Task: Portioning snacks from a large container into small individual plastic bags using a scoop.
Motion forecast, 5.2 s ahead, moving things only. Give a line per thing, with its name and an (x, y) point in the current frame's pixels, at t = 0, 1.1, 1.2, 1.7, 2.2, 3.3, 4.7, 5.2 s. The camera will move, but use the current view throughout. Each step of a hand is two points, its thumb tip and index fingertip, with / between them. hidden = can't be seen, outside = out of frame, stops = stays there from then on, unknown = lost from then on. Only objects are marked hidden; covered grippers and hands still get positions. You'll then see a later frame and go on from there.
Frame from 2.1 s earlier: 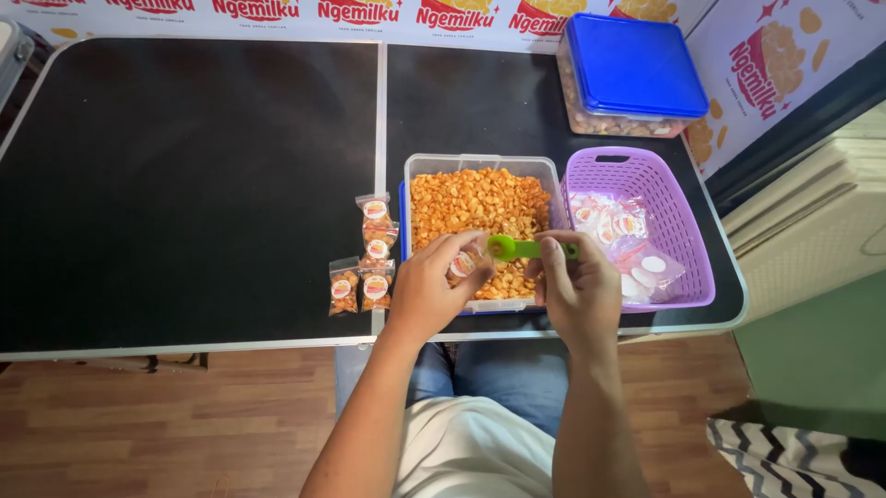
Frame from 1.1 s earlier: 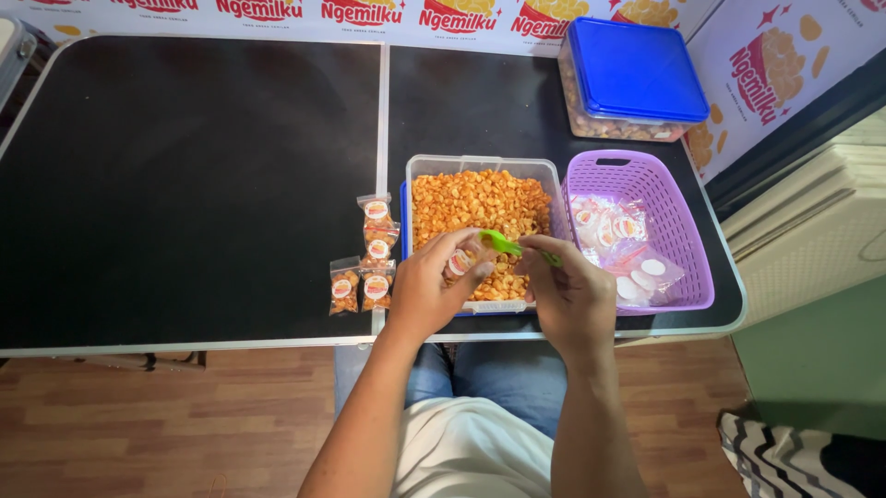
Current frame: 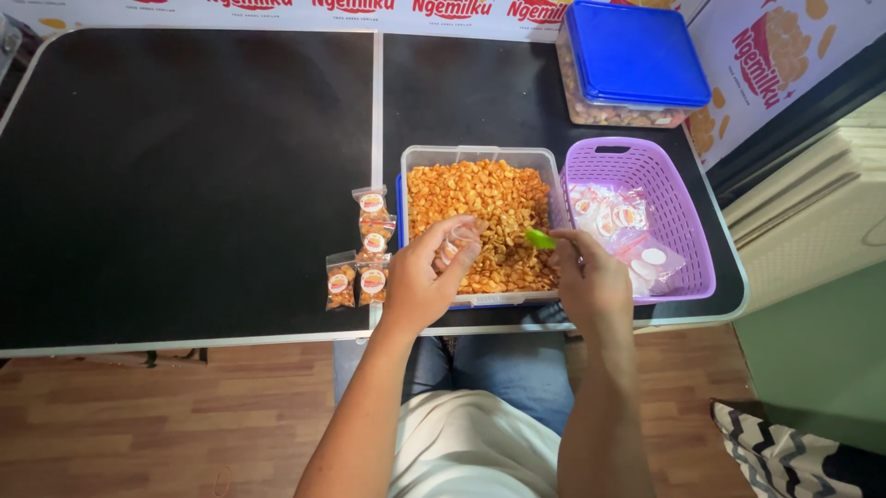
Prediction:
green plastic scoop: (550, 243) (530, 246) (537, 240) (518, 234) (510, 241) (533, 221) (533, 246) (544, 239)
small labeled plastic snack bag: (455, 246) (461, 247) (461, 248) (461, 252) (461, 255) (438, 246) (451, 243) (454, 247)
left hand: (475, 247)/(468, 220) (486, 257)/(470, 222) (487, 258)/(471, 223) (488, 263)/(475, 222) (488, 265)/(479, 223) (420, 213)/(455, 207) (478, 248)/(466, 210) (485, 255)/(472, 215)
right hand: (562, 245)/(550, 237) (567, 242)/(547, 236) (574, 237)/(555, 232) (555, 236)/(535, 225) (540, 244)/(522, 232) (560, 243)/(548, 222) (554, 241)/(536, 236) (569, 234)/(553, 226)

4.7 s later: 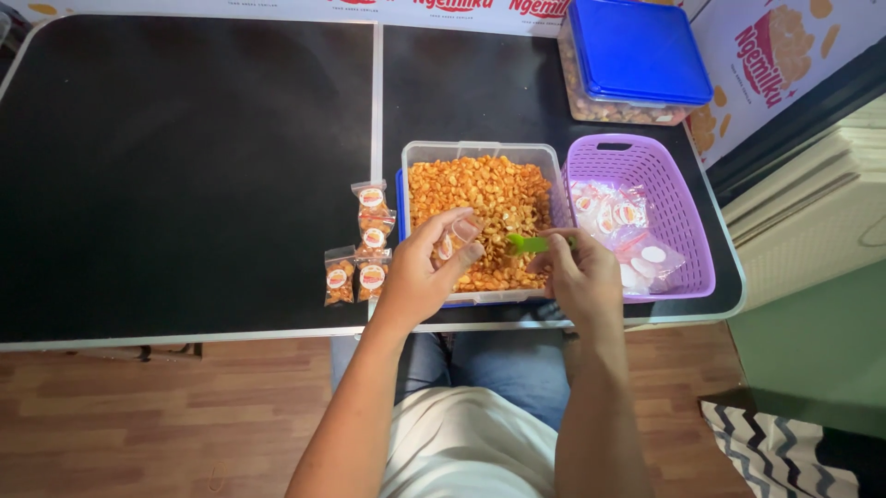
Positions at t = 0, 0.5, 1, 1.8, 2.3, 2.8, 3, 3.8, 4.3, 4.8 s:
green plastic scoop: (536, 243) (546, 236) (541, 233) (513, 234) (561, 248) (538, 259) (534, 250) (534, 237) (529, 243) (520, 249)
small labeled plastic snack bag: (454, 239) (457, 244) (465, 252) (460, 253) (461, 246) (463, 247) (463, 247) (465, 249) (468, 256) (468, 260)
left hand: (481, 244)/(469, 206) (488, 252)/(475, 212) (494, 264)/(481, 221) (496, 262)/(480, 220) (495, 260)/(487, 223) (494, 258)/(483, 221) (494, 259)/(483, 222) (493, 260)/(479, 223) (499, 268)/(486, 232) (496, 272)/(489, 231)
right hand: (557, 238)/(539, 233) (572, 231)/(556, 223) (582, 232)/(564, 221) (540, 248)/(523, 233) (576, 247)/(575, 240) (544, 251)/(535, 248) (549, 244)/(533, 237) (561, 239)/(546, 228) (565, 237)/(547, 230) (551, 244)/(530, 242)

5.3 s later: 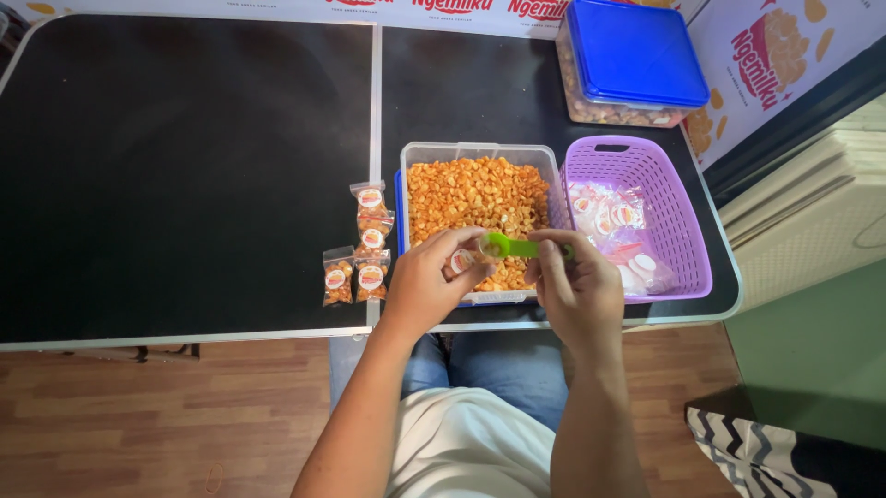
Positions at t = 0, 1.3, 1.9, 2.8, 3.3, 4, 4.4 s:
green plastic scoop: (519, 248) (538, 259) (528, 245) (527, 258) (523, 245) (520, 254) (523, 248)
left hand: (494, 271)/(487, 232) (479, 251)/(471, 219) (489, 257)/(480, 226) stops
right hand: (549, 245)/(530, 239) (550, 253)/(545, 256) (548, 247)/(532, 236) (549, 253)/(532, 249) (547, 244)/(530, 236) (541, 250)/(524, 246) (551, 244)/(533, 238)

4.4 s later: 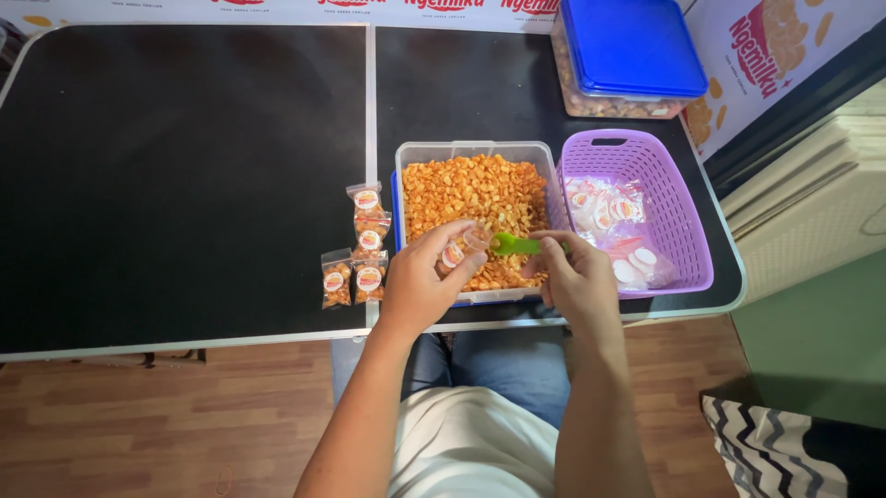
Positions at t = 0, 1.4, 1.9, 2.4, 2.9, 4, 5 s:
green plastic scoop: (521, 245) (513, 240) (509, 271) (500, 256) (572, 250) (530, 245) (542, 252)
left hand: (484, 257)/(473, 223) (483, 261)/(477, 224) (471, 246)/(454, 213) (470, 241)/(455, 210) (474, 247)/(458, 215) (482, 254)/(467, 219) (483, 254)/(469, 222)
right hand: (549, 240)/(530, 235) (542, 242)/(524, 230) (534, 277)/(516, 263) (514, 263)/(509, 251) (590, 249)/(578, 243) (549, 252)/(536, 236) (557, 250)/(543, 243)

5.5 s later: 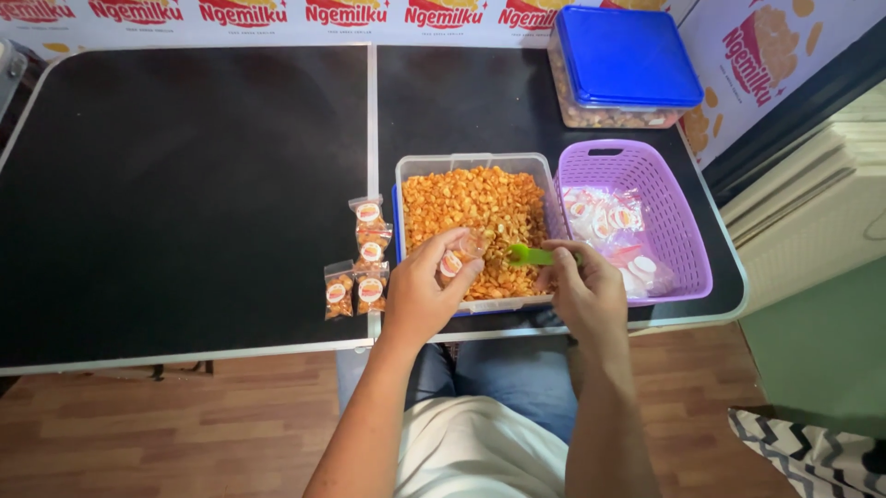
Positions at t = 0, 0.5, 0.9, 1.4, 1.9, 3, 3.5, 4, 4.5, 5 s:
green plastic scoop: (537, 256) (531, 247) (528, 248) (527, 246) (512, 249) (514, 245) (515, 240) (557, 252) (531, 263) (537, 251)
small labeled plastic snack bag: (458, 257) (457, 259) (458, 259) (460, 261) (459, 262) (461, 261) (449, 254) (435, 251) (452, 257) (455, 260)
left hand: (482, 264)/(467, 229) (484, 265)/(470, 231) (485, 267)/(471, 232) (483, 268)/(472, 234) (479, 269)/(475, 233) (479, 266)/(474, 235) (476, 260)/(467, 227) (439, 237)/(448, 212) (474, 261)/(470, 228) (480, 268)/(471, 232)
right hand: (563, 252)/(544, 243) (563, 245)/(545, 233) (559, 249)/(542, 236) (560, 247)/(544, 235) (538, 252)/(524, 240) (540, 248)/(526, 237) (542, 256)/(526, 243) (574, 250)/(570, 240) (544, 260)/(535, 256) (566, 252)/(547, 242)

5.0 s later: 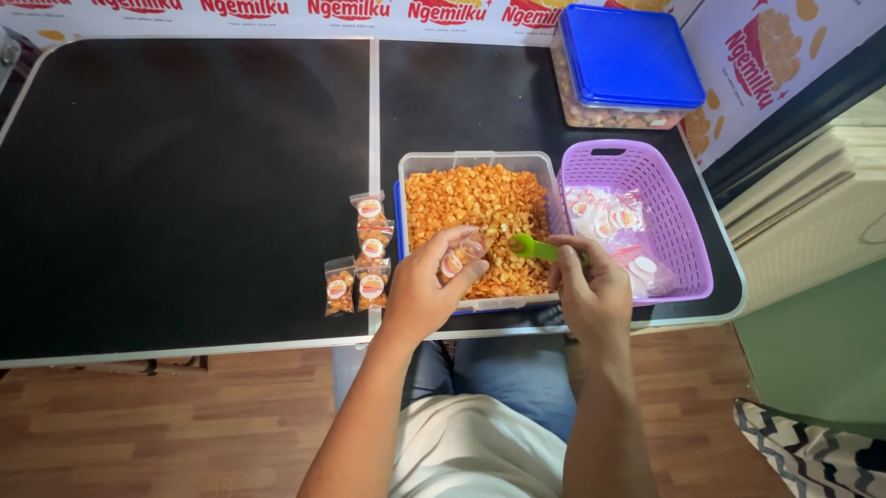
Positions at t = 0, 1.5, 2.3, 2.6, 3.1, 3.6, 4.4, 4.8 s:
green plastic scoop: (540, 249) (512, 251) (557, 242) (568, 269) (538, 264) (526, 236) (548, 255) (545, 253)
right hand: (569, 250)/(550, 240) (541, 254)/(521, 245) (573, 247)/(566, 237) (583, 262)/(571, 260) (547, 255)/(531, 256) (538, 236)/(518, 226) (564, 246)/(549, 248) (561, 247)/(546, 244)

